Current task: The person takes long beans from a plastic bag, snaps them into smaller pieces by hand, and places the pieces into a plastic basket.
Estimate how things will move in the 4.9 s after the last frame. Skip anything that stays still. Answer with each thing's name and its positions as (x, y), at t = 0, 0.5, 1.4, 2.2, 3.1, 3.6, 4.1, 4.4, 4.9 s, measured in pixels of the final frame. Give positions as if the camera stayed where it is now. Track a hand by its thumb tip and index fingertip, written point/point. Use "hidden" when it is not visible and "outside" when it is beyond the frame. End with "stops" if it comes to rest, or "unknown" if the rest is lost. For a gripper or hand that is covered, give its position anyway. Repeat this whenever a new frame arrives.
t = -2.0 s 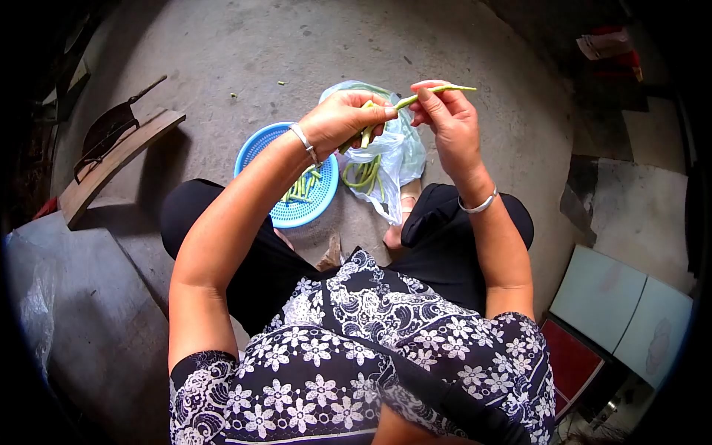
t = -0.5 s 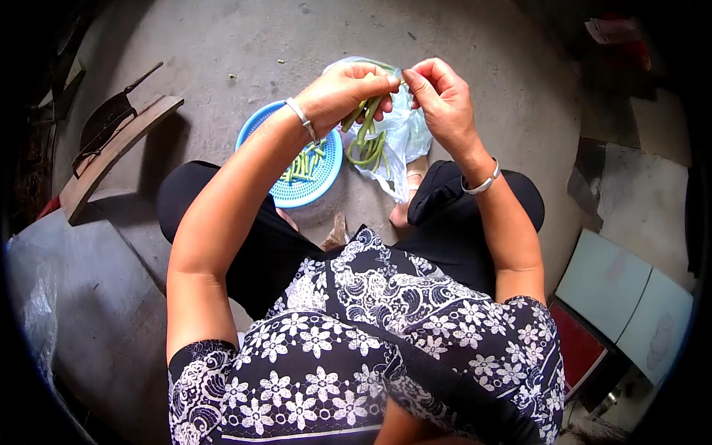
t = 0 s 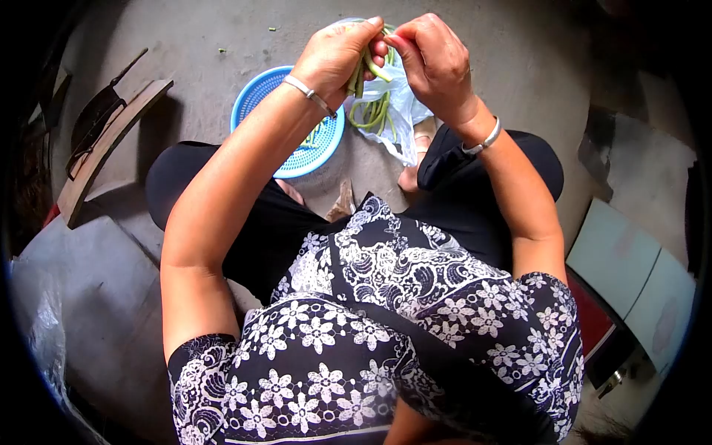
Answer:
blue plastic basket: (288, 122) (288, 122) (288, 120) (252, 52) stops
green long bean: (366, 63) (321, 54) hidden hidden hidden hidden hidden hidden hidden
green long bean: hidden hidden (374, 39) (374, 39) (381, 45) (389, 34) (437, 81) (472, 40) (502, 32)
left hand: (377, 21)/(388, 41) (307, 12)/(314, 27) (210, 1)/(220, 1) outside outside (319, 7)/(326, 13) (434, 62)/(433, 74) (479, 52)/(479, 59) (507, 35)/(510, 43)
right hand: (394, 39)/(403, 36) (376, 59)/(387, 56) (335, 129)/(342, 131) (310, 77)/(315, 75) (385, 80)/(391, 87) (397, 57)/(402, 68) (440, 117)/(453, 123) (508, 78)/(480, 90) (536, 13)/(512, 16)

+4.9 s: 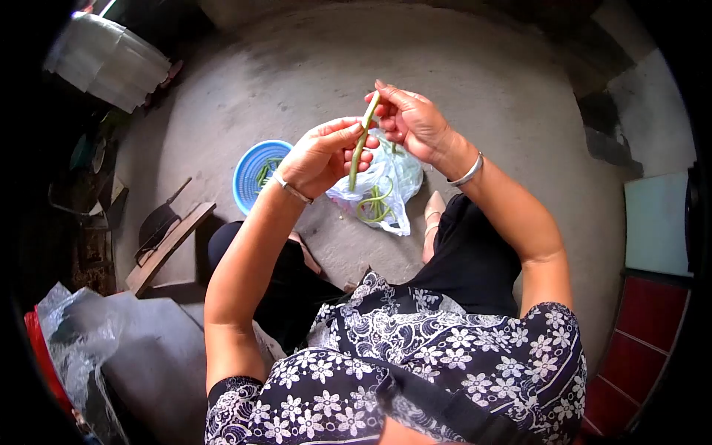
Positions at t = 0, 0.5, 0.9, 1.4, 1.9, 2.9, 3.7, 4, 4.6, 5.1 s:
green long bean: (368, 117) (365, 84) (360, 80) (332, 101) (341, 100) (326, 101) (342, 96) (331, 113) (356, 91) (331, 116)
left hand: (357, 124)/(373, 122) (345, 107)/(361, 120) (311, 105)/(319, 113) (320, 110)/(332, 123) (327, 120)/(339, 131) (322, 120)/(330, 132) (281, 105)/(289, 111) (312, 116)/(329, 130) (281, 112)/(287, 117) (317, 117)/(327, 129)
right hand: (384, 83)/(371, 99) (377, 56)/(367, 70) (343, 81)/(334, 88) (333, 104)/(327, 119) (350, 81)/(341, 99) (328, 128)/(319, 112) (334, 87)/(323, 93) (326, 115)/(324, 111) (338, 95)/(335, 95) (340, 90)/(332, 96)

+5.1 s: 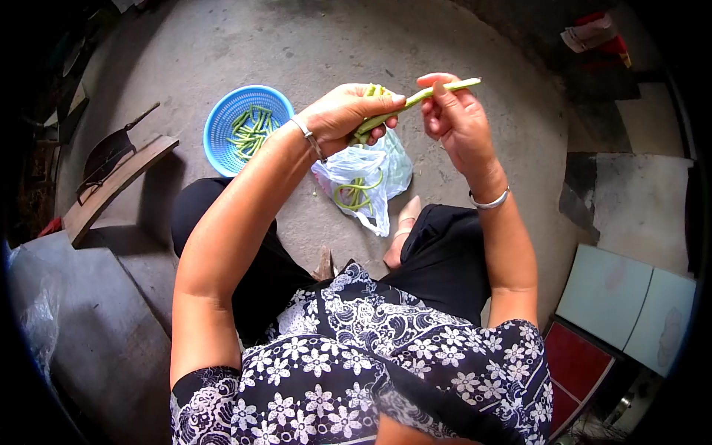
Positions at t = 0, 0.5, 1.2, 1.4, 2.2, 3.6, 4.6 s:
green long bean: (409, 102) (402, 98) (353, 99) (378, 82) (400, 124) hidden hidden
green long bean: hidden hidden (355, 194) (355, 194) (355, 194) (356, 191) (394, 139)
left hand: (403, 98)/(401, 113) (401, 97)/(401, 112) (359, 57)/(358, 67) (403, 89)/(397, 86) (394, 125)/(388, 116) (309, 107)/(297, 93) (384, 144)/(388, 139)
right hand: (441, 86)/(423, 85) (455, 80)/(433, 84) (434, 95)/(429, 91) (408, 109)/(412, 113) (404, 126)/(404, 118) (385, 186)/(376, 177) (412, 139)/(398, 151)

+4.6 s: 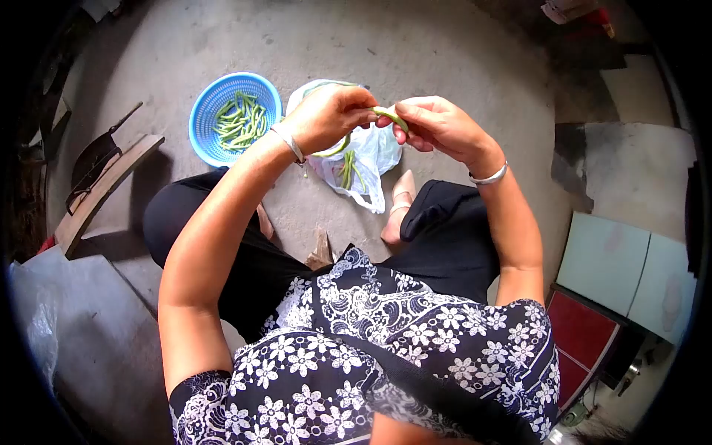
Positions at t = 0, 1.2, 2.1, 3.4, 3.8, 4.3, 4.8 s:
green long bean: (382, 112) (392, 105) (406, 103) (407, 61) (417, 67) (402, 64) (418, 59)
left hand: (371, 118)/(374, 113) (381, 113)/(377, 106) (387, 94)/(399, 84) (366, 66)/(377, 70) (298, 36)/(309, 46) (396, 99)/(395, 119) (341, 51)/(349, 68)
right hand: (400, 111)/(386, 124) (410, 110)/(402, 75) (409, 70)/(386, 90) (450, 56)/(436, 63) (456, 59)/(437, 58) (422, 67)/(396, 73) (411, 81)/(397, 78)

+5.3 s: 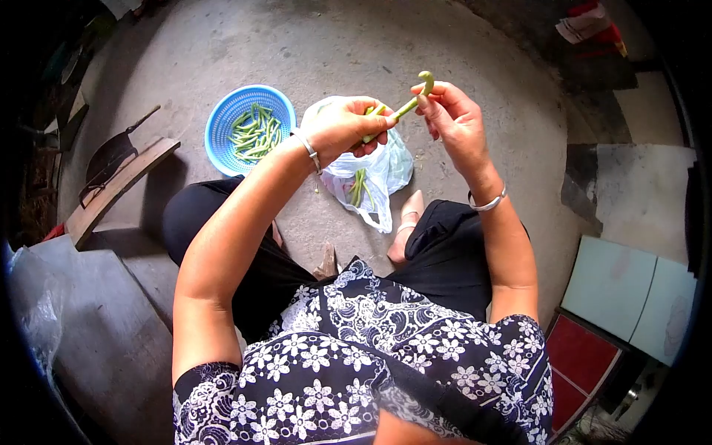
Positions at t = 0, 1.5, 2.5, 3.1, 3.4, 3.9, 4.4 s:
green long bean: (408, 107) (407, 123) (387, 121) (391, 136) (391, 135) (381, 94) hidden
left hand: (397, 118)/(393, 124) (407, 140)/(402, 147) (391, 128)/(387, 119) (390, 141)/(386, 133) (392, 143)/(385, 137) (381, 95)/(373, 90) (360, 127)/(357, 120)
right hand: (418, 104)/(413, 92) (411, 104)/(409, 104) (402, 127)/(398, 129) (398, 138)/(391, 141) (399, 137)/(395, 144) (369, 173)/(365, 169) (282, 262)/(300, 256)

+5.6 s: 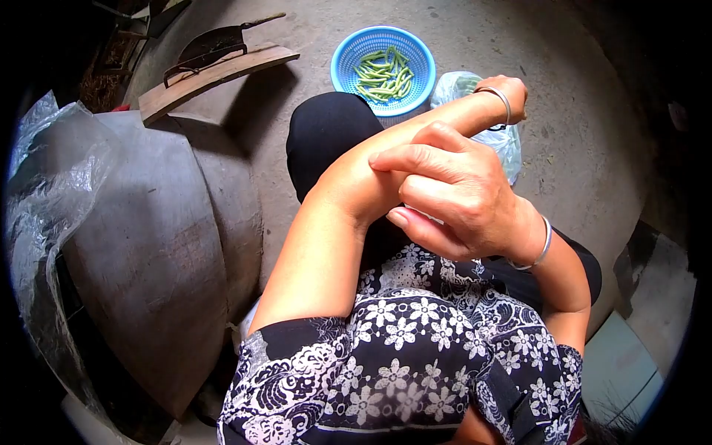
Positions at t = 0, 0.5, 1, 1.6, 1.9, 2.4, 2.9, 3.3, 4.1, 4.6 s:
green long bean: hidden hidden hidden (495, 76) (490, 75) (456, 71) (427, 69) (408, 69) hidden hidden
green long bean: hidden hidden hidden hidden hidden hidden hidden (474, 169) (481, 184) (521, 174)
left hand: (522, 115)/(516, 107) (523, 115)/(517, 107) (526, 112)/(518, 106) (506, 65)/(500, 70) (502, 63)/(496, 69) (487, 76)/(477, 75) (484, 82)/(474, 82) (420, 51)/(408, 45) (599, 100)/(589, 97) (580, 75)/(571, 75)
right hand: (406, 211)/(425, 203) (417, 212)/(433, 200) (423, 215)/(431, 203) (416, 217)/(421, 209) (422, 204)/(427, 191) (350, 161)/(327, 119) (480, 82)/(479, 56) (501, 171)/(500, 169) (484, 168)/(487, 174) (515, 162)/(515, 169)

